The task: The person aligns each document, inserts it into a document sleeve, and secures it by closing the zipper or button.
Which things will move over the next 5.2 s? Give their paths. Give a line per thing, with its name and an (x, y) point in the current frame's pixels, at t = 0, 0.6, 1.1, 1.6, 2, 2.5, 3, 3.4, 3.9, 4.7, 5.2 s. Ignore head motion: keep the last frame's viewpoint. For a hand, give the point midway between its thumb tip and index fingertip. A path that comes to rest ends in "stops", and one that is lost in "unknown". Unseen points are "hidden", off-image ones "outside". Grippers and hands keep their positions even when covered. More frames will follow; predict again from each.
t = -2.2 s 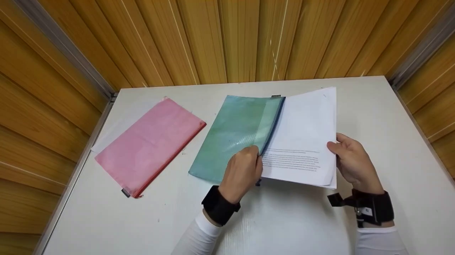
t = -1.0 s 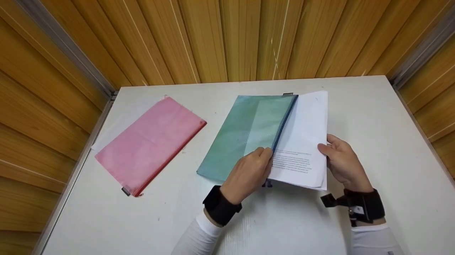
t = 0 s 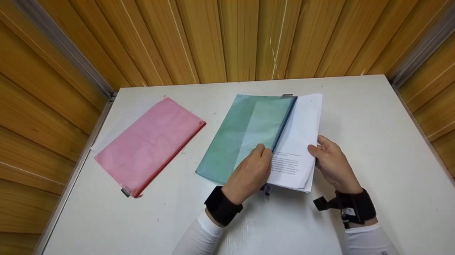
white printed paper document: (280, 142) (279, 142) (277, 143) (274, 145) (272, 146) (270, 147) (268, 148) (266, 149) (264, 150) (262, 152) (260, 151)
green zippered document sleeve: (247, 140) (244, 140) (242, 142) (246, 143) (247, 146) (249, 146) (249, 147) (252, 148) stops
left hand: (271, 162) (267, 163) (268, 163) (275, 165) (278, 167) (281, 167) stops
right hand: (312, 141) (311, 141) (309, 142) (305, 143) (304, 144) (303, 145) (301, 146) (300, 147) (298, 150) (290, 160) (290, 173)

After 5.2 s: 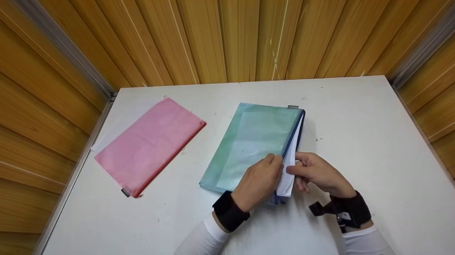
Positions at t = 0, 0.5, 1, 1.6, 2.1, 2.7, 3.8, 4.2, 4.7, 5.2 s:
right hand: (290, 174) (286, 173) (289, 172) (289, 173) (289, 172) (291, 173) (285, 185) (281, 189) (279, 178) (284, 167)

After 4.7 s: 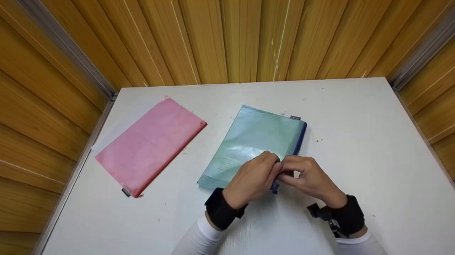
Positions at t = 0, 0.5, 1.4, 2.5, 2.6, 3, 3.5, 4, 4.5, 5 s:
green zippered document sleeve: (255, 149) (257, 148) (258, 144) (264, 153) stops
left hand: (282, 170) (283, 174) (270, 162) (283, 171) (283, 172) (286, 180) (286, 180) (286, 181) (285, 179) (281, 176)
right hand: (280, 179) (285, 168) (285, 171) (285, 180) (285, 180) (290, 183) (292, 183) (293, 182) (294, 179) (296, 178)

